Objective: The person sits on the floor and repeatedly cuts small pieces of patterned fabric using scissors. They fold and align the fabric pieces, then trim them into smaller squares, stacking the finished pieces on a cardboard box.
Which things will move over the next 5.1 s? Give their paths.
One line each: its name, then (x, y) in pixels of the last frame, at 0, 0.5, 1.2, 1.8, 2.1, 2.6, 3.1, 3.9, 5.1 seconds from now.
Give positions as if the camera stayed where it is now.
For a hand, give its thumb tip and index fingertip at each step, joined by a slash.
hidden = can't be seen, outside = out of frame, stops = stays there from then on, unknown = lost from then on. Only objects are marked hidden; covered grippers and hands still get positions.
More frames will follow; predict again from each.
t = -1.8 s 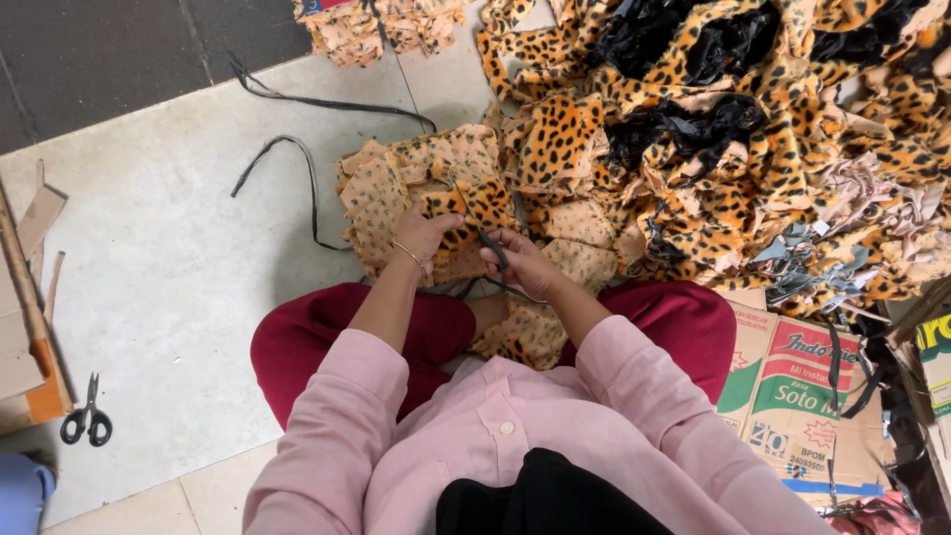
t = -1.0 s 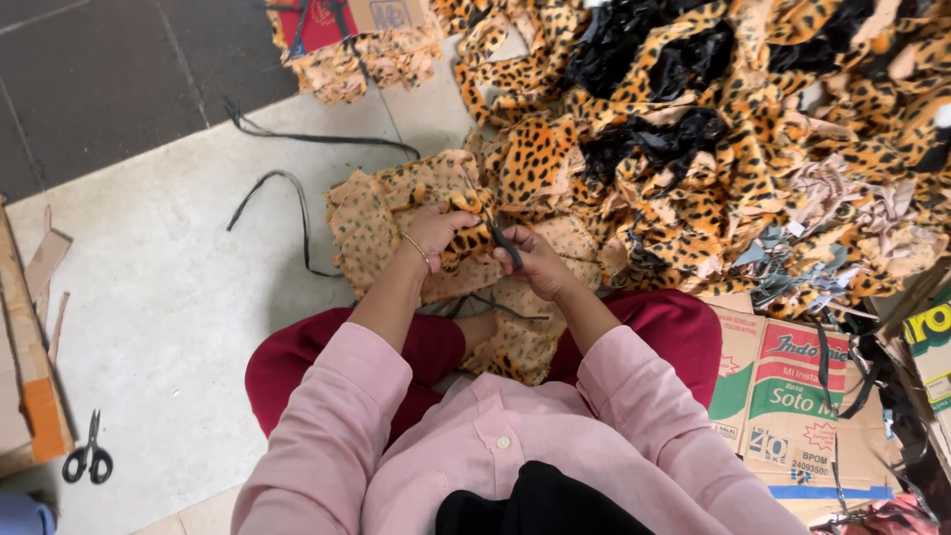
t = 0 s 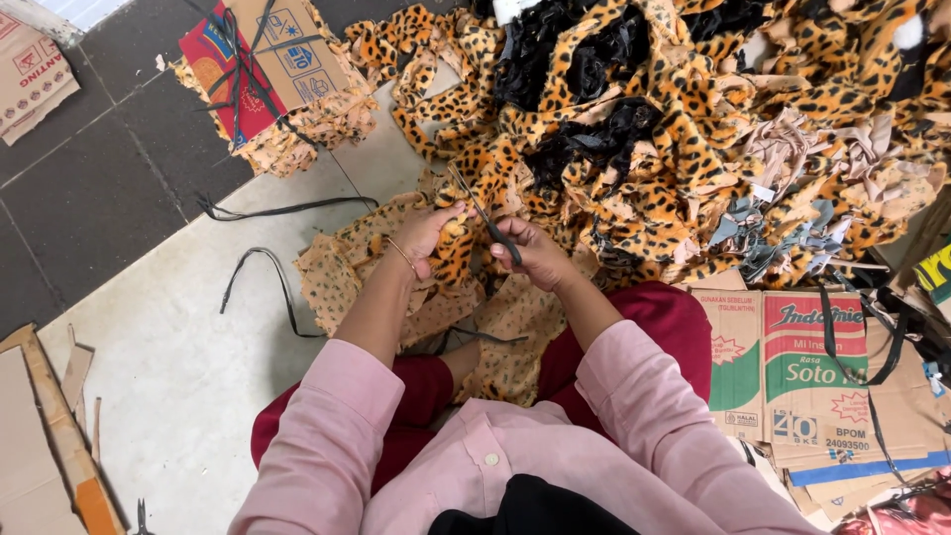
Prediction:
dark-handled scissors with green and orange trim: (493, 227) (493, 227) (500, 187) (472, 229) stops
leopard-print fabric piece: (456, 230) (453, 232) (442, 210) (468, 233) (457, 250) (405, 246) (405, 274) (415, 269) (412, 254)
left hand: (466, 201)/(455, 203) (472, 216)/(460, 212) (444, 196)/(439, 185) (437, 245)/(439, 231) (368, 269)/(371, 254) (358, 286)/(348, 283) (350, 294)/(343, 274) (380, 284)/(378, 266) (364, 274)/(353, 239)
right hand: (488, 249)/(490, 239) (485, 247)/(489, 235) (509, 218)/(516, 195) (463, 184)/(430, 211) (432, 238)/(438, 215) (399, 233)/(413, 211) (398, 268)/(385, 258) (392, 280)/(380, 258) (379, 259)/(369, 237)

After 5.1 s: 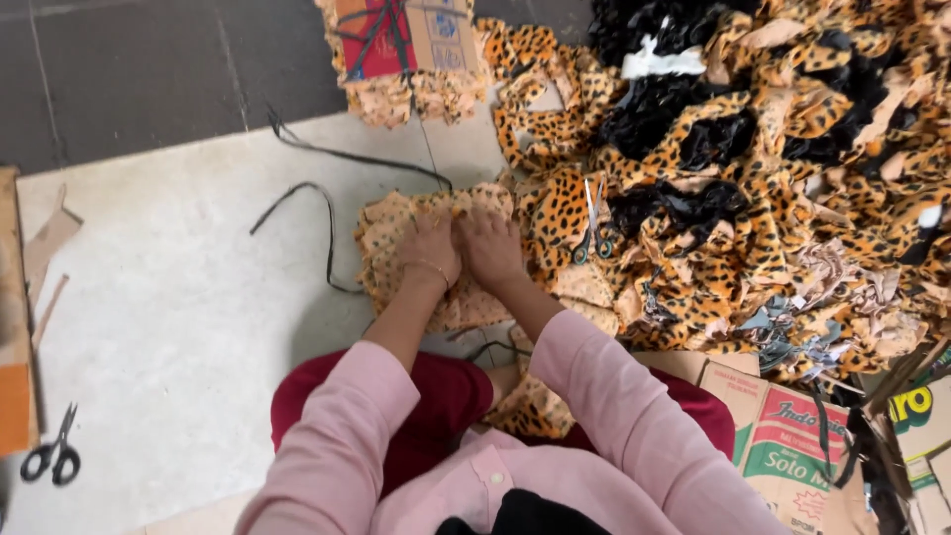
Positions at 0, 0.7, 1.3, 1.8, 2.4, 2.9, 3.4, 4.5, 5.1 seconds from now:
leopard-print fabric piece: hidden (567, 201) (518, 229) (480, 248) (450, 220) (455, 218) stops
leopard-print fabric piece: hidden hidden hidden hidden hidden hidden hidden (547, 180) (446, 271)
left hand: (450, 248)/(446, 212) (551, 240)/(560, 229) (497, 274)/(494, 267) (465, 277)/(446, 255) (402, 225)/(410, 220) (415, 231)/(424, 217) (444, 249)/(453, 214) (505, 243)/(499, 194) (428, 274)/(396, 232)
right hand: (461, 240)/(461, 216) (584, 219)/(589, 204) (501, 246)/(502, 243) (517, 214)/(502, 204) (486, 216)/(480, 218) (487, 231)/(479, 231) (455, 239)/(458, 211) (558, 189)/(559, 192) (470, 265)/(486, 239)

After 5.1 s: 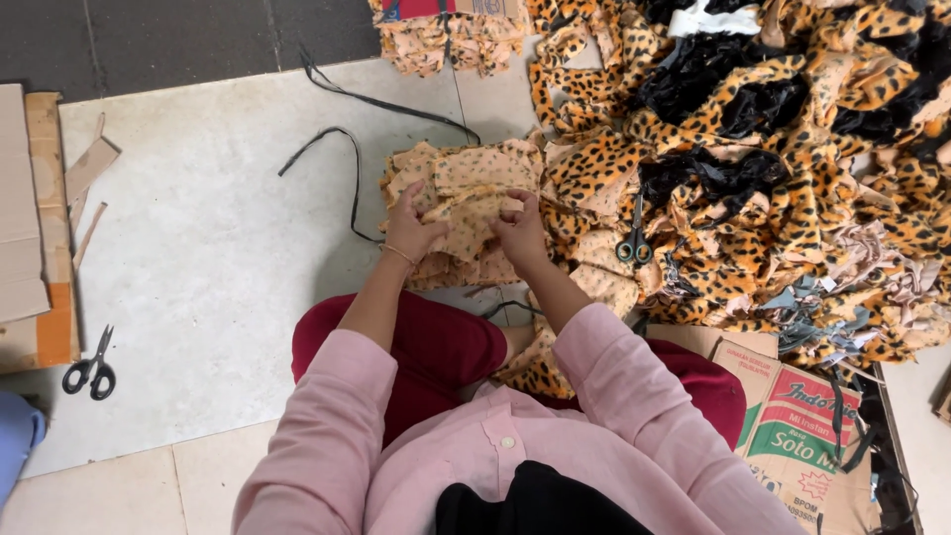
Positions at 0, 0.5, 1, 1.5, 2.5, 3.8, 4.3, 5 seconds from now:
leopard-print fabric piece: hidden hidden (591, 166) (591, 166) (570, 130) (490, 211) (485, 219) (477, 215)
left hand: (451, 224)/(421, 181) (415, 216)/(403, 184) (459, 235)/(468, 200) (460, 237)/(463, 205) (511, 148)/(480, 154) (439, 171)/(446, 188) (447, 228)/(432, 186) (479, 226)/(473, 189)
right hand: (493, 220)/(510, 196) (492, 214)/(486, 201) (473, 232)/(469, 200) (490, 200)/(491, 193) (604, 138)/(606, 131) (526, 188)/(536, 175) (520, 226)/(531, 193) (484, 229)/(485, 191)

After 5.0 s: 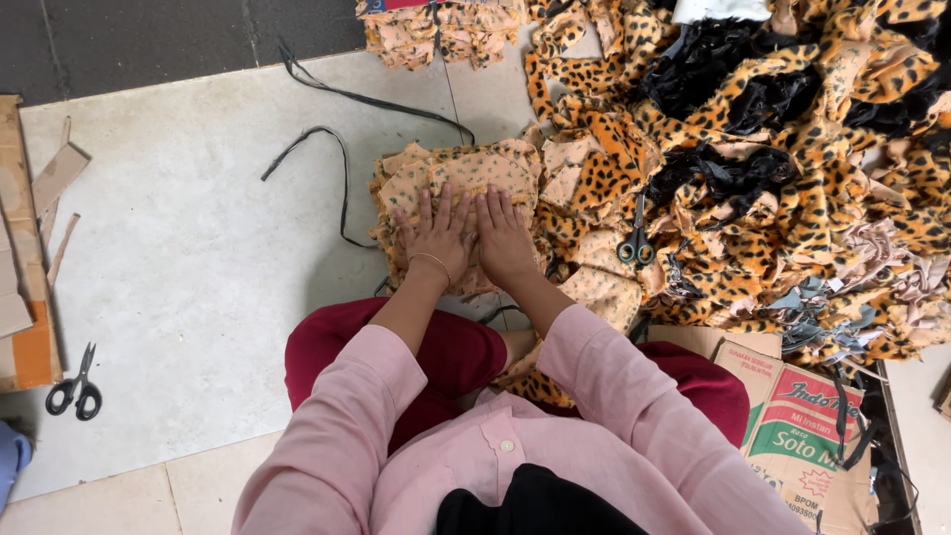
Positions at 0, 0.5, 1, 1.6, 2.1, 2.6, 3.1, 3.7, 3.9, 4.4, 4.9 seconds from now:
leopard-print fabric piece: hidden hidden (569, 208) (501, 217) (501, 219) (507, 202) (504, 194) (504, 190) (504, 190) hidden hidden
leopard-print fabric piece: hidden hidden hidden hidden hidden hidden (569, 160) (569, 160) (574, 162) (471, 215) (497, 177)
left hand: (475, 233)/(468, 195) (475, 232)/(466, 195) (475, 232)/(464, 195) (502, 223)/(489, 210) (485, 233)/(487, 203) (484, 211)/(477, 169) (490, 211)/(511, 175) (497, 219)/(496, 186) (503, 219)/(498, 186) (449, 188)/(437, 189) (488, 192)/(497, 156)
right hand: (480, 237)/(480, 197) (479, 233)/(477, 195) (569, 217)/(584, 212) (508, 227)/(530, 195) (518, 212)/(539, 195) (530, 201)/(545, 177) (520, 197)/(514, 174) (554, 216)/(570, 188) (578, 186)/(581, 186) (476, 219)/(476, 208) (511, 185)/(504, 128)

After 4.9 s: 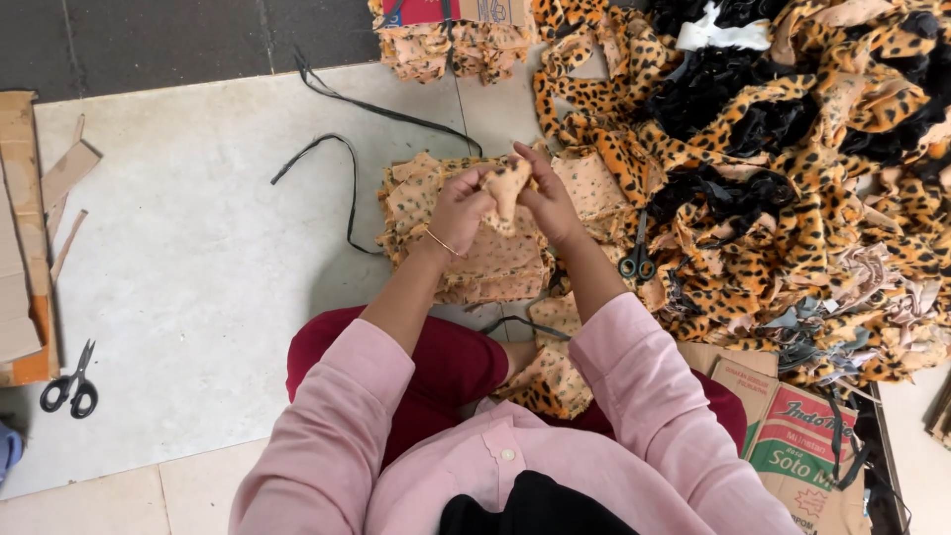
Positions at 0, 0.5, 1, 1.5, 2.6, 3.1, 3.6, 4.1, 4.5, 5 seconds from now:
leopard-print fabric piece: (505, 190) (442, 196) (441, 196) (457, 197) (468, 201) stops
left hand: (495, 205)/(506, 171) (399, 209)/(386, 173) (401, 213)/(379, 176) (454, 232)/(459, 198) (493, 244)/(487, 207) (451, 233)/(387, 208) (449, 253)/(421, 264) (458, 260)/(435, 252) (465, 254)/(457, 227) (564, 279)/(572, 222)
right hand: (518, 199)/(512, 144) (485, 199)/(491, 163) (486, 188)/(496, 155) (464, 231)/(463, 198) (571, 233)/(572, 224) (567, 264)/(572, 259) (522, 252)/(544, 249) (534, 256)/(539, 247) (515, 258)/(516, 234) (607, 274)/(630, 253)

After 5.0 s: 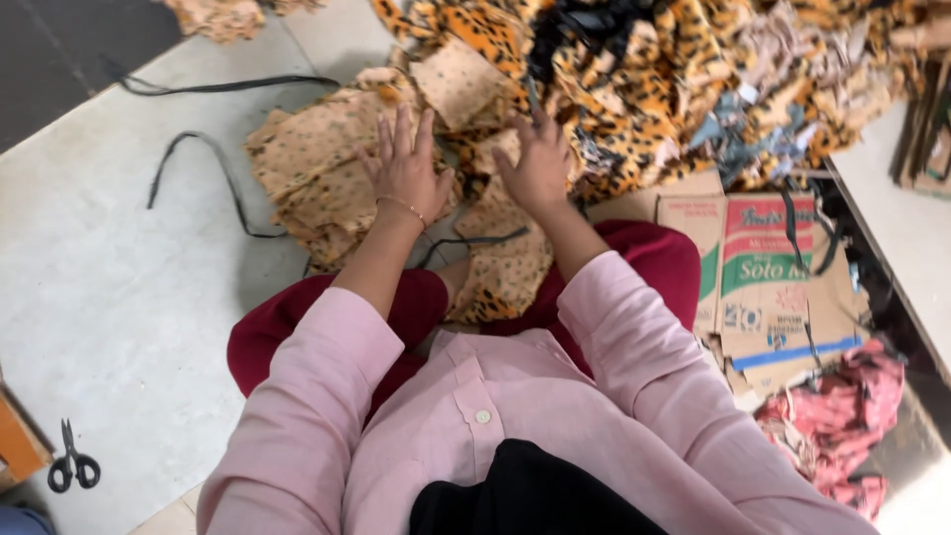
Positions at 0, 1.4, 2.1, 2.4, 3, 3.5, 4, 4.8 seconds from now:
Indomie printed cardboard piece: (736, 267) (750, 246) (491, 116) (323, 148) (259, 181) (283, 154) (322, 160) (331, 165)
left hand: (449, 176)/(429, 112) (549, 179)/(544, 121) (405, 147)/(421, 133) (294, 210)/(271, 177) (213, 186)/(215, 170) (259, 205)/(255, 163) (283, 204)/(283, 168) (335, 188)/(334, 148)
right hand: (495, 153)/(511, 122) (737, 182)/(745, 174) (490, 199)/(485, 188) (485, 157)/(485, 105) (401, 112)/(383, 102) (388, 130)/(375, 85) (421, 134)/(404, 106) (357, 183)/(335, 148)

